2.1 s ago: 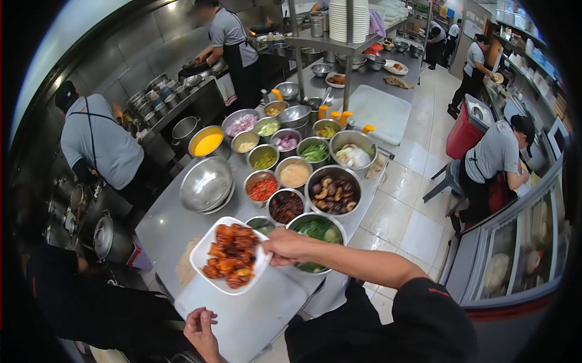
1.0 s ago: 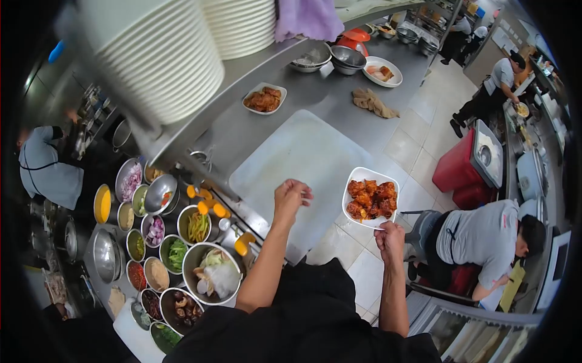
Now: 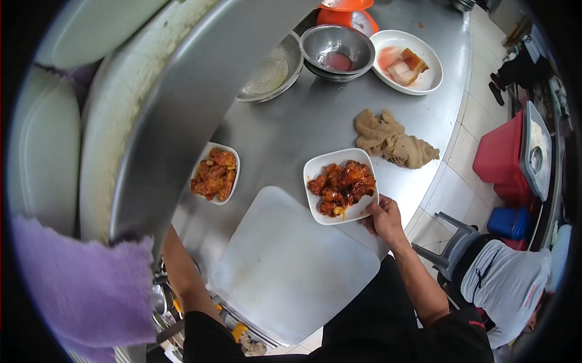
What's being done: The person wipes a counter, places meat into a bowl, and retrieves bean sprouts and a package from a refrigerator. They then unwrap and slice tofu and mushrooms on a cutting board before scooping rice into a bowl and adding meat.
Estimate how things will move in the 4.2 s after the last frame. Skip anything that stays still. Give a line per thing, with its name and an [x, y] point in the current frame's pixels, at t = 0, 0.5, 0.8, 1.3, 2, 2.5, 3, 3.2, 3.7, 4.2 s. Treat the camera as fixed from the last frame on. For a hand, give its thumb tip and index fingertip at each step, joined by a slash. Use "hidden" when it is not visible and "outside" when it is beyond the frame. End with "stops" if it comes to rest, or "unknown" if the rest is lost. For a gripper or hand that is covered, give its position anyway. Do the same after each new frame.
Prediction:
white square dish of dark red glazed meat: [341, 186] [338, 185] [366, 191] [413, 195] [504, 126] [528, 96] [547, 115] [550, 110] [553, 117] [555, 118]
white square dish of orange fried meat: [216, 173] [216, 173] [216, 173] [216, 173] [232, 173] [473, 43] [529, 68] [541, 80] [550, 98] [550, 100]
left hand: [148, 194]/[151, 192] [162, 133]/[167, 132] [192, 128]/[193, 127] [229, 157]/[244, 156] [235, 187]/[239, 185] [471, 60]/[472, 66] [521, 69]/[522, 71] [535, 80]/[535, 82] [546, 99]/[546, 100] [545, 98]/[544, 97]
right hand: [369, 204]/[362, 205] [367, 205]/[359, 207] [394, 214]/[386, 214] [435, 220]/[430, 218] [510, 151]/[506, 149] [534, 114]/[534, 115] [547, 126]/[546, 126] [549, 118]/[548, 118] [552, 122]/[550, 122] [548, 108]/[543, 108]

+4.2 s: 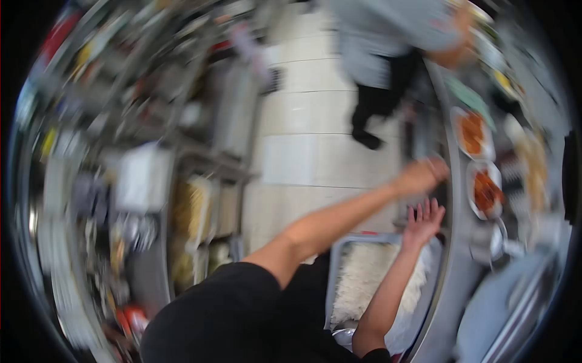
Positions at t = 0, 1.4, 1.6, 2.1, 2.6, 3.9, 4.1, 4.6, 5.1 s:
brown wiping cloth: hidden [175, 347] [158, 321] [131, 272] [152, 252] [156, 287] stops
steel mixing bowl: [126, 222] [126, 222] [126, 222] [126, 222] [126, 222] [126, 222] [126, 223] [104, 219] [129, 156]
left hand: [438, 176]/[438, 164] [175, 342]/[173, 345] [158, 315]/[154, 316] [131, 264]/[127, 266] [153, 257]/[152, 255] [118, 249]/[124, 254] [126, 236]/[132, 243] [102, 234]/[102, 235] [120, 172]/[122, 172]
right hand: [445, 207]/[434, 197] [196, 305]/[198, 304] [190, 303]/[192, 302] [187, 278]/[191, 277] [171, 270]/[174, 270] [107, 178]/[106, 174] [132, 105]/[133, 102] [155, 115]/[143, 108] [97, 108]/[95, 105]

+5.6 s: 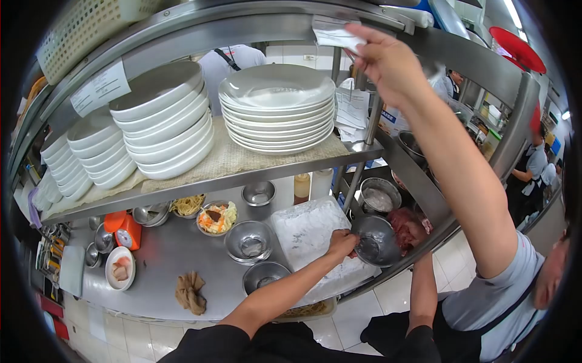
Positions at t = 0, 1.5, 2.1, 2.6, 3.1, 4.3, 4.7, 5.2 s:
steel mixing bowl: [376, 240] [214, 257] [123, 255] [105, 220] [107, 220] [107, 220] [108, 224] [99, 223]
handful of raw red meat: [406, 229] [221, 255] [126, 257] [106, 220] [106, 218] hidden hidden [97, 223]
left hand: [357, 236]/[356, 239] [199, 266]/[193, 264] [117, 268]/[116, 269] [101, 226]/[101, 226] [95, 227]/[100, 232] [124, 296]/[126, 300] [101, 225]/[104, 227] [94, 230]/[95, 229]
right hand: [355, 47]/[344, 32] [347, 227]/[349, 221] [395, 221]/[396, 218] [416, 214]/[411, 212] [249, 218]/[252, 206] [390, 214]/[386, 213] [259, 226]/[260, 221] [153, 212]/[154, 204]

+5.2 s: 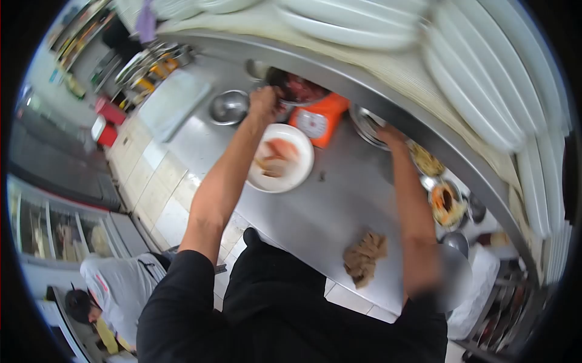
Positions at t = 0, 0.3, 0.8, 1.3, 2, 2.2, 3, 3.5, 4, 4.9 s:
steel mixing bowl: [299, 88] [178, 116] [144, 116] [130, 84] [132, 51] [139, 49] [139, 47] [139, 47] hidden hidden
handful of raw red meat: [302, 89] [171, 114] [142, 114] [129, 82] [131, 51] [138, 49] hidden hidden hidden hidden
small metal tongs: hidden hidden [253, 95] [187, 84] [162, 72] [150, 74] [180, 47] hidden hidden hidden
steel mixing bowl: [267, 64] [267, 64] [267, 64] [267, 64] [267, 64] [267, 64] [267, 64] [267, 64] [267, 64] [249, 88]
left hand: [277, 89]/[280, 90] [164, 125]/[165, 123] [137, 127]/[137, 125] [124, 95]/[123, 95] [132, 53]/[132, 54] [140, 51]/[140, 50] [116, 65]/[119, 66] [126, 71]/[128, 72] [187, 93]/[191, 95] [217, 76]/[224, 75]
right hand: [377, 124]/[383, 115] [389, 122]/[393, 121] [257, 98]/[258, 95] [192, 83]/[191, 86] [160, 75]/[162, 75] [147, 75]/[149, 74] [180, 53]/[182, 52] [139, 62]/[141, 58] [141, 182]/[144, 185] [145, 214]/[147, 218]

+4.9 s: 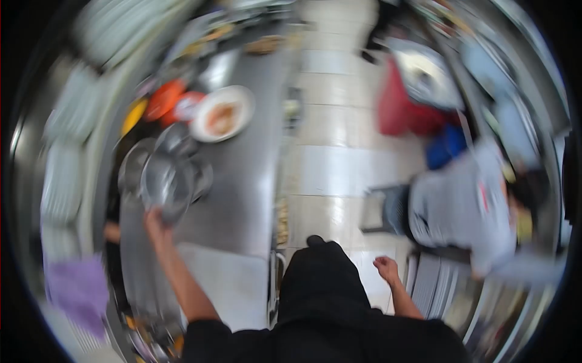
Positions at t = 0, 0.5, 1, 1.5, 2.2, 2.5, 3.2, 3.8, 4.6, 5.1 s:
steel mixing bowl: [167, 186] [225, 210] [343, 229] [406, 253] [473, 343] [469, 360] [479, 347] [474, 356] outside outside
glass refrigerator door: [502, 332] [502, 332] [497, 335] [503, 350] hidden hidden hidden hidden hidden hidden
left hand: [157, 205]/[155, 201] [218, 230]/[217, 229] [340, 244]/[339, 237] [403, 250]/[405, 249] [484, 328]/[484, 331] [482, 348]/[480, 349] [490, 338]/[492, 338] [486, 345]/[487, 346] [497, 352]/[497, 353] [499, 354]/[499, 354]
right hand: [375, 262]/[378, 259] [512, 313]/[521, 310] unknown

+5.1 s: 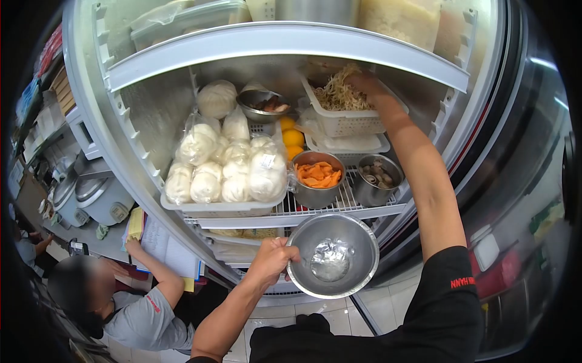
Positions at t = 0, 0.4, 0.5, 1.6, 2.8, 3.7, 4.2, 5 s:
steel mixing bowl: [332, 256] [337, 249] [337, 248] [330, 264] [318, 280] [341, 349] [317, 362] hidden
handful of bean sprouts: [341, 90] [369, 78] [375, 77] [329, 265] [317, 280] [318, 343] [317, 362] hidden
flat white food package in clear plastic: [344, 141] [344, 141] [344, 141] [344, 141] [358, 233] outside outside hidden
left hand: [298, 255]/[299, 253] [305, 247]/[306, 243] [306, 245]/[308, 239] [299, 265]/[302, 260] [289, 279]/[293, 276] outside/[331, 361] outside unknown
right hand: [343, 78]/[348, 73] [381, 54]/[371, 54] [388, 55]/[375, 53] [371, 155]/[377, 149] [398, 242]/[398, 225] [372, 362]/[377, 354] outside outside

